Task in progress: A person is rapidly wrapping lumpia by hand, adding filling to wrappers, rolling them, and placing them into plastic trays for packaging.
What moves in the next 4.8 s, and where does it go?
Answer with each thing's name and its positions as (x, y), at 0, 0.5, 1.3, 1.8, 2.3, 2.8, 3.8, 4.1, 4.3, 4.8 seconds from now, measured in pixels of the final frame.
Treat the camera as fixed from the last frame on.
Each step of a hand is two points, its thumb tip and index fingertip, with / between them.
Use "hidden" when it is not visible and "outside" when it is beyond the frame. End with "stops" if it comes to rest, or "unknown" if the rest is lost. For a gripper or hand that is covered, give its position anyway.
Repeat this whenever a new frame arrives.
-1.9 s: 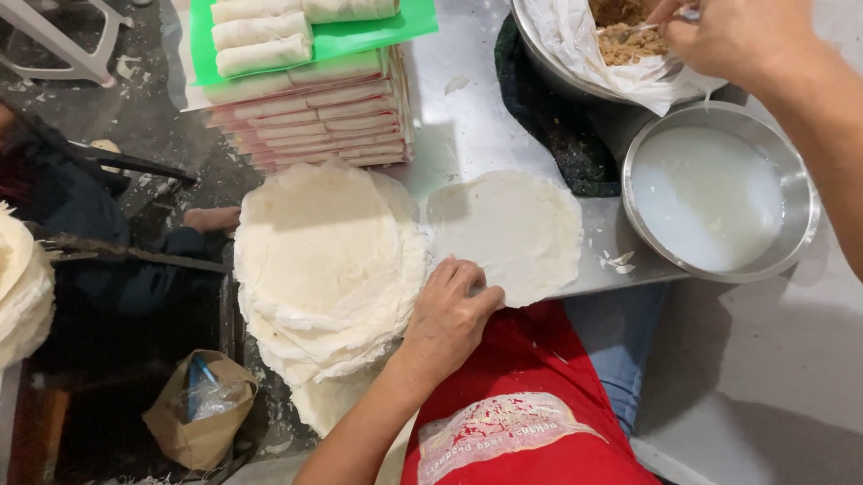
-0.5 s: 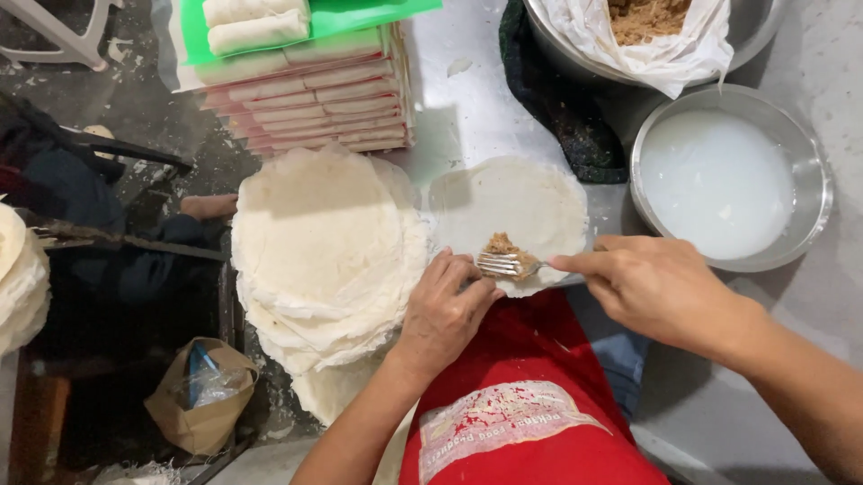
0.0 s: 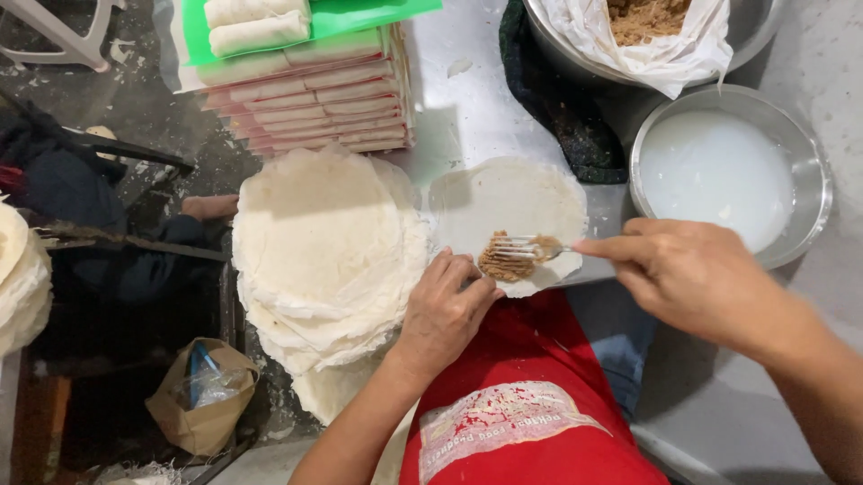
metal fork: (546, 249) (601, 162) (726, 46) stops
thin lumpia wrapper: (508, 224) (507, 226) (509, 216) (505, 214) (509, 208) (518, 201) (485, 195) (499, 194) stops
left hand: (501, 285)/(485, 288) (503, 278)/(484, 290) (499, 250)/(499, 237) (499, 238)/(498, 225) (504, 233)/(510, 211) (505, 208)/(504, 208) (449, 214)/(459, 215) (486, 216)/(497, 210) (491, 220)/(500, 200) (490, 203)/(487, 196)
right hand: (616, 266)/(579, 246) (662, 197)/(620, 172) (513, 251)/(513, 247) (521, 230)/(519, 224) (518, 215)/(520, 219) (554, 196)/(539, 191) (505, 215)/(488, 212) (513, 210)/(504, 200) (509, 221)/(501, 198) (508, 204)/(511, 199)

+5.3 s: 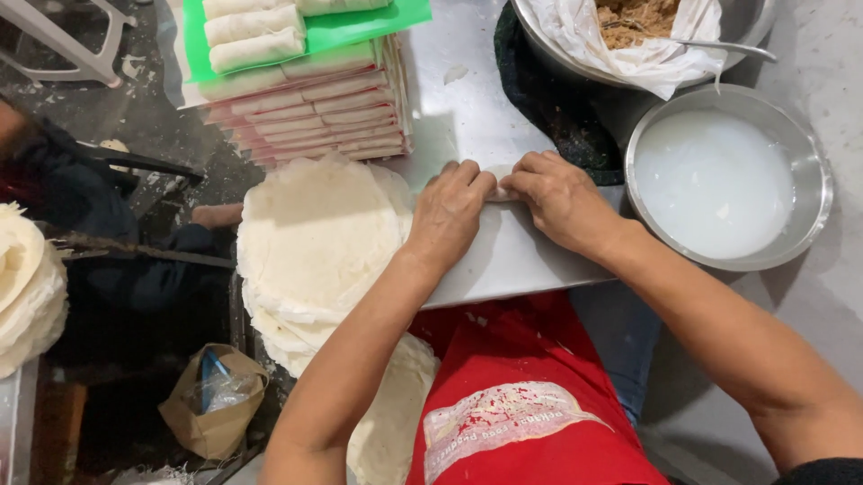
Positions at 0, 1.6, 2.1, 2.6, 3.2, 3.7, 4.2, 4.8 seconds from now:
thin lumpia wrapper: (500, 190) (487, 168) (364, 12) (339, 11) (349, 10) stops
thin lumpia wrapper: hidden hidden hidden hidden (319, 260) (455, 172) (453, 228) (581, 148)
left hand: (485, 186)/(483, 191) (479, 177)/(484, 152) (284, 34)/(285, 11) (279, 58)/(281, 14) (250, 302)/(277, 300) (427, 246)/(417, 210) (426, 216)/(398, 178) (280, 215)/(272, 187)
right hand: (507, 191)/(508, 195) (508, 173)/(504, 158) (393, 4)/(423, 4) (380, 14)/(393, 8) (314, 281)/(316, 279) (427, 277)/(452, 256) (467, 237)/(469, 218) (588, 163)/(574, 138)

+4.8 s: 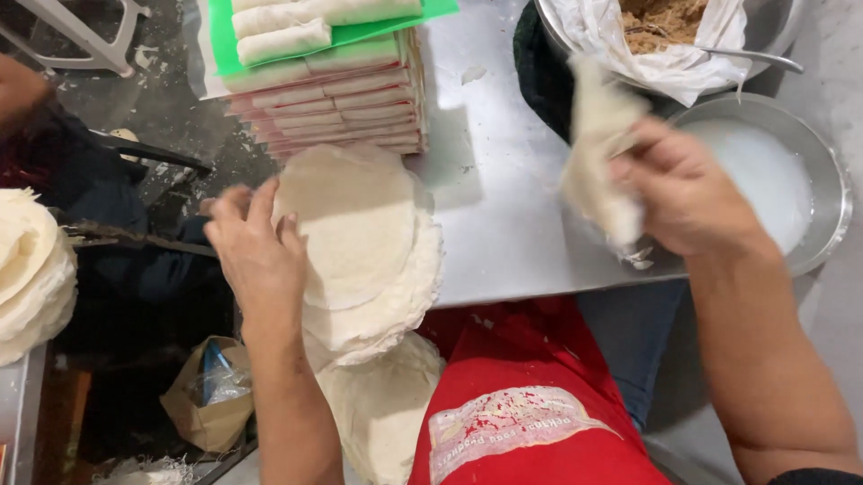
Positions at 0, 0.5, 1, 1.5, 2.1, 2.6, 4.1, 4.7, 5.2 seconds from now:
thin lumpia wrapper: (603, 155) (500, 229) (497, 229) (502, 256) (505, 247) (572, 204) (501, 247) (510, 268) (491, 261)
thin lumpia wrapper: hidden hidden hidden hidden hidden (420, 236) (344, 244) stops
left hand: (298, 210)/(291, 182) (476, 257)/(446, 224) (463, 255)/(450, 218) (488, 238)/(496, 234) (461, 208)/(469, 205) (358, 216)/(372, 212) (461, 261)/(458, 244) (487, 252)/(499, 242) (486, 249)/(478, 235)
right hand: (609, 170)/(595, 144) (488, 258)/(479, 240) (505, 242)/(502, 235) (491, 244)/(494, 211) (542, 198)/(501, 201) (659, 149)/(589, 126) (508, 255)/(502, 235) (493, 257)/(502, 222) (516, 242)/(507, 238)

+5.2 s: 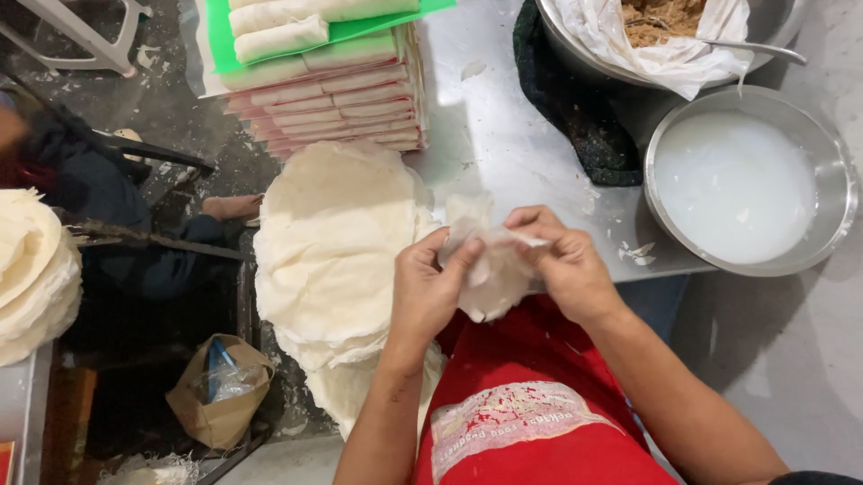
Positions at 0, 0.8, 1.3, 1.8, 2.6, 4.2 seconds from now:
thin lumpia wrapper: (488, 259) (512, 253) (553, 249) (548, 237) (506, 197) (510, 234)
thin lumpia wrapper: hidden (438, 276) (412, 267) (356, 269) (348, 216) (348, 231)
left hand: (483, 246)/(475, 233) (407, 224)/(422, 226) (337, 232)/(351, 232) (260, 245)/(275, 234) (268, 215)/(249, 196) (510, 297)/(504, 302)
right hand: (514, 239)/(504, 235) (552, 206)/(551, 210) (594, 202)/(591, 208) (613, 198)/(612, 218) (569, 205)/(575, 165) (461, 239)/(478, 184)

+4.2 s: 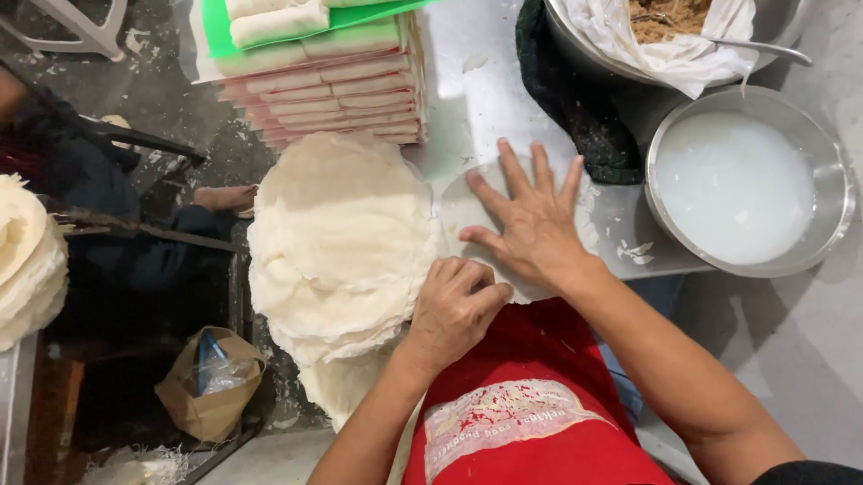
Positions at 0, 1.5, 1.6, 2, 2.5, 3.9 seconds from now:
metal fork: (752, 44) hidden outside (671, 135) (594, 265) hidden
thin lumpia wrapper: (510, 229) (523, 233) (524, 232) (522, 231) (519, 230) (526, 221)
left hand: (509, 292)/(502, 298) (505, 290)/(508, 297) (505, 290)/(508, 297) (493, 279)/(501, 298) (503, 289)/(501, 298) (516, 252)/(499, 253)

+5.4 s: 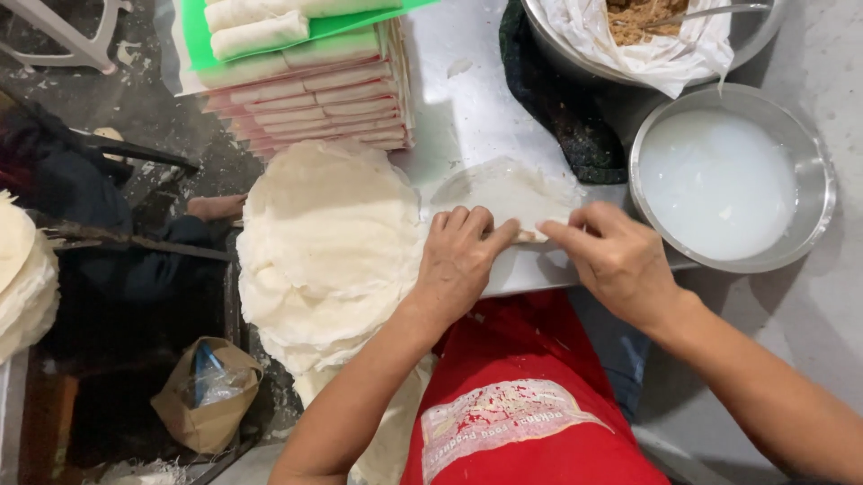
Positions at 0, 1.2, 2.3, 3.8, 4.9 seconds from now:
thin lumpia wrapper: (519, 222) (491, 214) (490, 199) (486, 164) (361, 5)
left hand: (505, 236)/(511, 231) (481, 246)/(494, 238) (476, 211)/(475, 214) (467, 180)/(465, 160) (301, 54)/(309, 39)
right hand: (562, 229)/(544, 224) (507, 249)/(498, 239) (501, 212)/(501, 213) (506, 169)/(497, 161) outside

